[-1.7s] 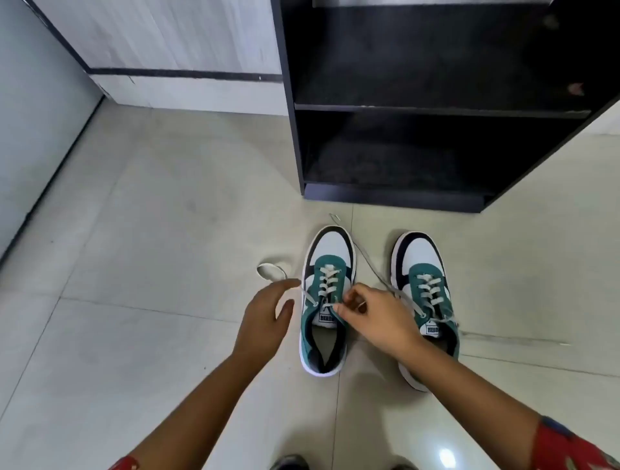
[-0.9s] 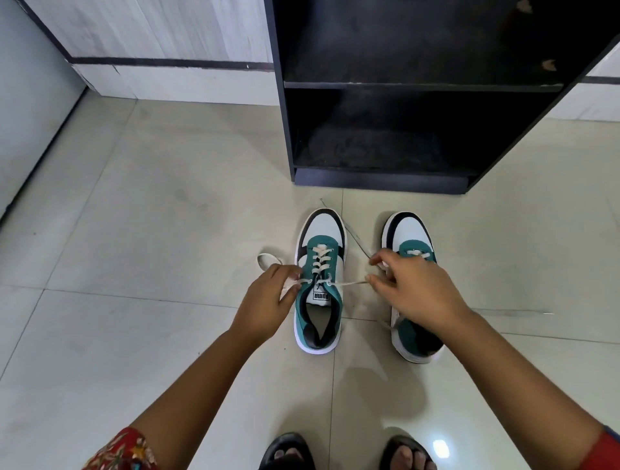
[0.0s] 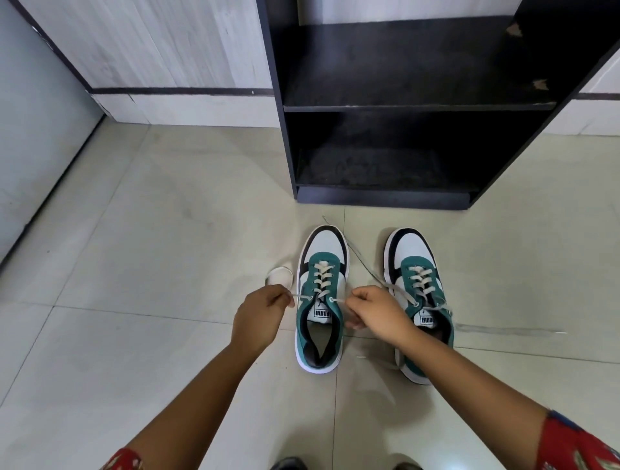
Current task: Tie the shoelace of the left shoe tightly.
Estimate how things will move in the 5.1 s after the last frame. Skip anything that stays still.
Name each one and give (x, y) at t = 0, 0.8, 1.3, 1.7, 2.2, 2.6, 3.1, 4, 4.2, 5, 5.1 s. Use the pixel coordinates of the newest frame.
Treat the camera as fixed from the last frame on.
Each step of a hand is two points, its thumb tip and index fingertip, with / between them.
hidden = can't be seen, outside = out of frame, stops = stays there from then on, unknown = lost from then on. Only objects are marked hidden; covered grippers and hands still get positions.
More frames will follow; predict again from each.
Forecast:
teal, white and black sneaker: (322, 298) (323, 302) (322, 303) (321, 308) stops
left hand: (286, 297)/(293, 307) (280, 306)/(291, 311) (303, 288)/(313, 290) (289, 299)/(300, 306) (305, 269)/(318, 274) (304, 273)/(310, 269) (305, 284)/(311, 301) (275, 302)/(276, 283) (301, 302)/(303, 297) (291, 303)/(290, 301) (277, 303)/(275, 303)
right hand: (348, 301)/(352, 317) (351, 303)/(356, 317) (336, 292)/(330, 290) (346, 297)/(338, 299) (307, 285)/(314, 302) (322, 302)/(323, 298) (324, 285)/(321, 281) (358, 304)/(359, 296) (323, 302)/(331, 301) (338, 308)/(346, 325) (351, 312)/(356, 329)

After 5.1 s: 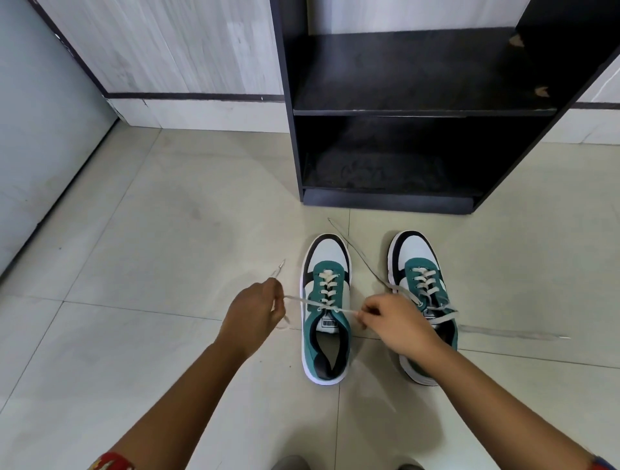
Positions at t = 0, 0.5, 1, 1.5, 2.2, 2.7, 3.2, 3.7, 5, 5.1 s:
left hand: (283, 301)/(280, 301) (311, 306)/(313, 305) (303, 308)/(304, 310) (288, 273)/(301, 289) (324, 286)/(328, 287) (316, 310)/(330, 293) (308, 292)/(301, 291) (313, 292)/(305, 297) (275, 294)/(276, 297) (276, 290)/(276, 298)
right hand: (356, 310)/(360, 327) (332, 307)/(339, 308) (340, 313)/(346, 321) (350, 278)/(339, 289) (329, 292)/(330, 284) (331, 290)/(324, 292) (325, 292)/(333, 307) (325, 304)/(327, 300) (358, 312)/(361, 319) (358, 313)/(357, 312)

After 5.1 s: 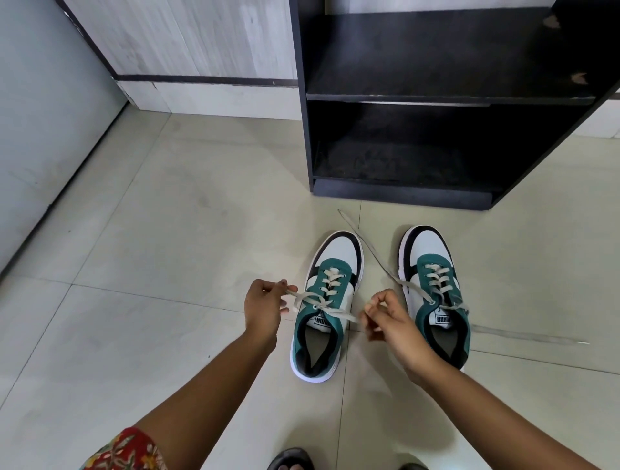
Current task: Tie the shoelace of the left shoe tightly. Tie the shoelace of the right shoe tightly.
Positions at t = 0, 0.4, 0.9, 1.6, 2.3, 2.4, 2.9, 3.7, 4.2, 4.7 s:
teal, white and black sneaker: (326, 306) (314, 297) stops
teal, white and black sneaker: (435, 302) (435, 302) (435, 302) (438, 303) (433, 303) (434, 303) (437, 304) (449, 304) stops
left hand: (283, 281)/(282, 288) (295, 273)/(302, 275) (398, 280)/(403, 284) (430, 298)/(429, 293) (382, 284)/(377, 290) (386, 286)/(383, 281) (411, 276)/(404, 306) (455, 277)/(455, 295) (445, 259)/(440, 269) (445, 256)/(446, 281)
right hand: (366, 308)/(366, 307) (326, 292)/(326, 271) (488, 290)/(475, 290) (459, 310)/(458, 307) (483, 328)/(489, 340) (483, 323)/(483, 330) (466, 303)/(458, 303) (464, 280)/(452, 289) (465, 300)/(456, 285) (474, 286)/(455, 271)

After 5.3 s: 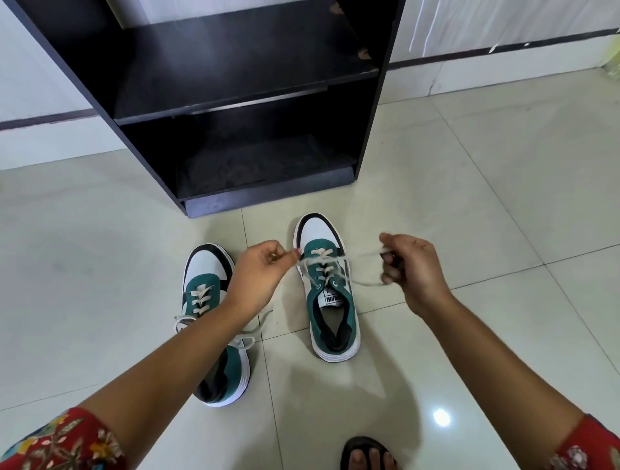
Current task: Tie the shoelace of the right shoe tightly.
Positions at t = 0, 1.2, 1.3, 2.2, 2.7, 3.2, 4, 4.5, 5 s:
left hand: (298, 247)/(286, 267) (300, 283)/(298, 283) (306, 285)/(306, 278) (305, 286)/(301, 290) (302, 285)/(300, 288) (297, 261)/(304, 272) (316, 267)/(328, 263) (321, 264)/(322, 265) (317, 267)/(327, 259)
right hand: (379, 237)/(384, 252) (363, 295)/(372, 302) (358, 296)/(356, 286) (349, 288)/(354, 295) (348, 288)/(352, 295) (347, 258)/(344, 271) (336, 268)/(337, 260) (327, 274)/(327, 265) (329, 260)/(321, 271)

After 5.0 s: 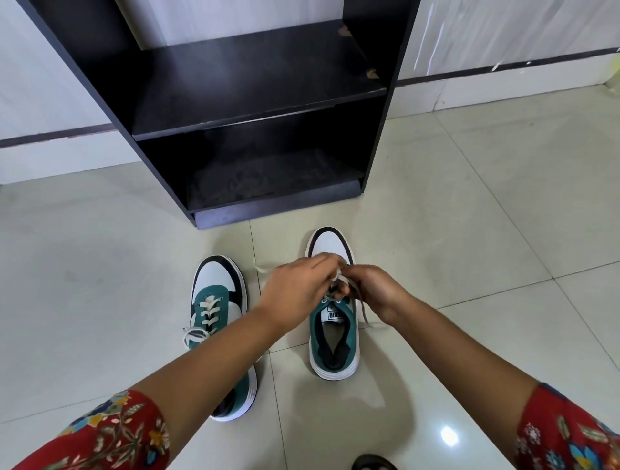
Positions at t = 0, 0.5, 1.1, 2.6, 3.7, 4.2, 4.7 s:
left hand: (326, 279)/(336, 271) (328, 286)/(319, 279) (311, 275)/(303, 277) (308, 293)/(303, 298) (315, 269)/(331, 270) (336, 284)/(336, 257) (331, 274)/(323, 272)
right hand: (337, 272)/(330, 283) (346, 263)/(344, 284) (351, 284)/(351, 284) (338, 309)/(346, 307) (339, 277)/(324, 271) (335, 279)/(340, 268) (337, 270)/(331, 270)

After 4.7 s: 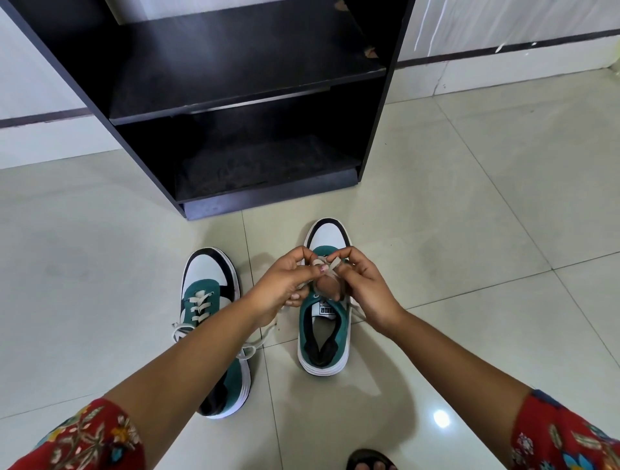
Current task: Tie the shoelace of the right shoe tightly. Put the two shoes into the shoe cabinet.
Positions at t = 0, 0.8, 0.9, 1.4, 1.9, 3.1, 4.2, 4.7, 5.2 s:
teal, white and black sneaker: (213, 331) (213, 331) (213, 331) (213, 331) (213, 331) (213, 331) (220, 319) (144, 190) hidden
teal, white and black sneaker: (325, 297) (326, 298) (327, 299) (327, 299) (327, 299) (327, 299) (308, 297) (299, 166) hidden
left hand: (326, 268)/(318, 266) (324, 275)/(316, 270) (325, 277)/(315, 272) (320, 270)/(316, 272) (288, 265)/(299, 276) (299, 276)/(292, 283) (242, 375)/(225, 373) (169, 320)/(77, 329) unknown
right hand: (333, 263)/(327, 264) (339, 263)/(338, 278) (341, 274)/(346, 279) (340, 285)/(340, 289) (366, 275)/(365, 283) (361, 278)/(362, 285) (310, 340)/(321, 328) (336, 305)/(331, 241) unknown

